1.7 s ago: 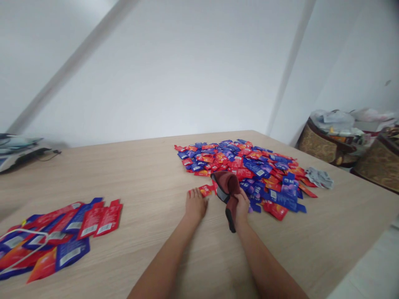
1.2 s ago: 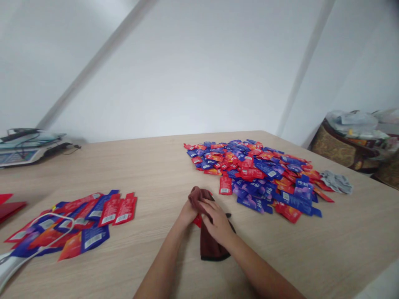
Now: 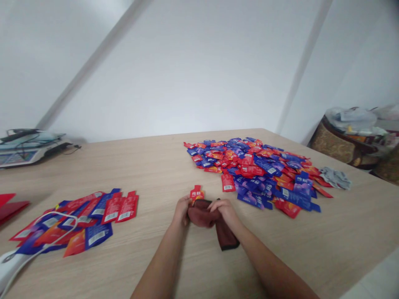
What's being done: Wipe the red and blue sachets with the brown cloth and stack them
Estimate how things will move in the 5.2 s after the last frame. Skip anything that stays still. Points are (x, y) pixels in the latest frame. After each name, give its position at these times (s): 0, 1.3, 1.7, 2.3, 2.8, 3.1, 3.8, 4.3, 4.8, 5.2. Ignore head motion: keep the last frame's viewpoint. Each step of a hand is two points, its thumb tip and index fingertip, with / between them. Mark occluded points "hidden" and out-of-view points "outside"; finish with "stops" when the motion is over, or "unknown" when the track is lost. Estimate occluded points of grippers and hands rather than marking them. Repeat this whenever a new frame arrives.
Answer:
brown cloth: (212, 220) (199, 219) (216, 207) (209, 230) (221, 213) (213, 217) (210, 228) (229, 208) (241, 198) (244, 195)
red sachet: (128, 207) (128, 207) (128, 207) (128, 207) (128, 207) (128, 207) (128, 207) (128, 207) (112, 208) (112, 212)
red sachet: (197, 199) (199, 196) (201, 207) (195, 199) (192, 200) (199, 213) (195, 205) (193, 200) (129, 205) (128, 211)
left hand: (195, 199)/(196, 195) (202, 200)/(205, 194) (201, 195)/(208, 199) (191, 191)/(203, 194) (189, 193)/(191, 190) (202, 204)/(203, 195) unknown
right hand: (215, 204)/(211, 211) (196, 217)/(187, 205) (222, 197)/(214, 188) (207, 225)/(198, 236) (215, 207)/(207, 198) (211, 209)/(200, 197) (206, 226)/(193, 232) (231, 200)/(225, 194) (247, 194)/(247, 185) (249, 193)/(250, 185)

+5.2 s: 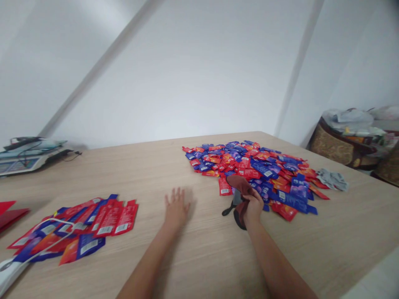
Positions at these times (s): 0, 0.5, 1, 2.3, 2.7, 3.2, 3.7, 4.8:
brown cloth: (241, 199) (236, 201) (215, 209) (226, 204) (214, 211) (216, 213) (210, 224) (211, 214)
red sachet: (225, 186) (211, 197) (205, 215) (192, 200) (201, 215) stops
left hand: (190, 203)/(187, 191) (221, 212)/(218, 202) (205, 212)/(205, 209) (190, 199)/(193, 197) (202, 211)/(204, 207) (202, 214)/(204, 211) (199, 207)/(199, 211) (201, 211)/(202, 209)
right hand: (245, 197)/(247, 189) (240, 197)/(240, 188) (213, 211)/(204, 201) (227, 204)/(218, 192) (211, 210)/(200, 201) (211, 213)/(200, 205) (209, 223)/(193, 225) (206, 214)/(197, 204)

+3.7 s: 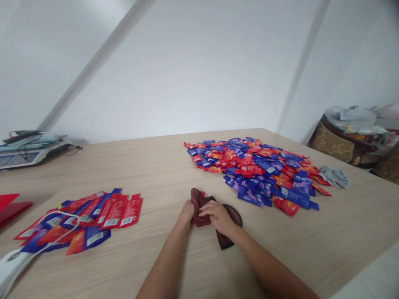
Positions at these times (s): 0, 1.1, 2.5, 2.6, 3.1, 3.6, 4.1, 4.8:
brown cloth: (213, 218) (215, 208) (210, 215) (213, 213) (232, 207) (248, 187) (244, 187) (215, 211)
red sachet: (204, 209) (204, 212) hidden hidden (178, 196) (131, 212) stops
blue sachet: (233, 181) (233, 181) (233, 181) (233, 181) (233, 181) (233, 181) (227, 182) (216, 196)
right hand: (213, 217)/(197, 218) (210, 207)/(200, 198) (214, 213)/(200, 211) (213, 213)/(201, 215) (230, 200)/(220, 193) (255, 188)/(254, 181) (252, 188)/(250, 180) (211, 209)/(203, 195)

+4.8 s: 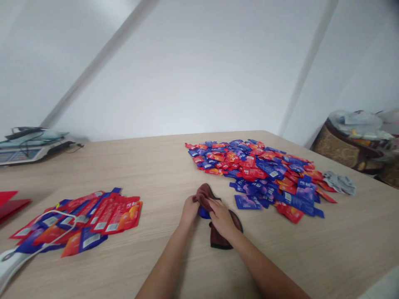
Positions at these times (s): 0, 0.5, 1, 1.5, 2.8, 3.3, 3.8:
brown cloth: (216, 216) (224, 207) (216, 214) (211, 229) (204, 214) (220, 206) (213, 229)
blue sachet: (218, 200) (208, 212) (203, 216) (194, 200) hidden (206, 212) (195, 200)
right hand: (212, 213)/(203, 199) (220, 202)/(212, 194) (211, 213)/(199, 205) (213, 222)/(204, 230) (204, 220)/(189, 206) (221, 205)/(213, 189) (214, 227)/(200, 235)

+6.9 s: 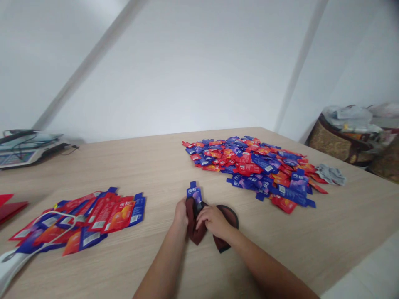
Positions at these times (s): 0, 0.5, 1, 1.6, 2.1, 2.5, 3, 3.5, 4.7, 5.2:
brown cloth: (209, 223) (225, 206) (209, 214) (211, 207) (212, 220) (212, 207) (224, 204) (210, 222) (231, 203) (231, 201)
blue sachet: (195, 196) (193, 203) (201, 207) (200, 206) (198, 194) (199, 200) (201, 201) (192, 194) (149, 202) hidden
left hand: (200, 196)/(203, 198) (188, 191)/(186, 186) (204, 204)/(203, 196) (193, 195)/(203, 195) (197, 198)/(199, 196) (195, 196)/(199, 193) (198, 197)/(202, 193) (191, 196)/(196, 194) (167, 201)/(166, 194) unknown
right hand: (209, 223)/(196, 228) (227, 198)/(220, 190) (209, 209)/(196, 198) (211, 208)/(198, 199) (214, 217)/(203, 222) (213, 205)/(204, 190) (220, 198)/(213, 185) (213, 219)/(200, 225) (232, 197)/(225, 190) (234, 196)/(227, 188)

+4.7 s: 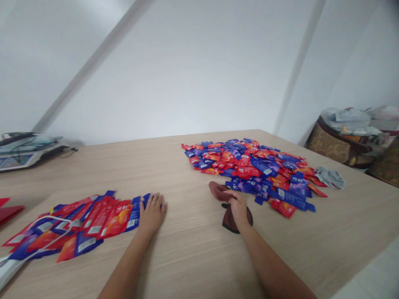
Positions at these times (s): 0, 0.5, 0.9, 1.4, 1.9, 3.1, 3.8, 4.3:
brown cloth: (229, 207) (229, 204) (230, 203) (231, 199) (231, 200) (208, 218) (207, 211) (209, 214)
red sachet: (211, 171) (211, 171) (211, 171) (213, 169) (207, 191) hidden (197, 213) (196, 214)
right hand: (231, 201)/(223, 193) (232, 199)/(225, 191) (233, 197)/(228, 190) (234, 195)/(230, 187) (235, 194)/(232, 186) (210, 217)/(195, 214) (208, 212)/(195, 199) (209, 215)/(195, 203)

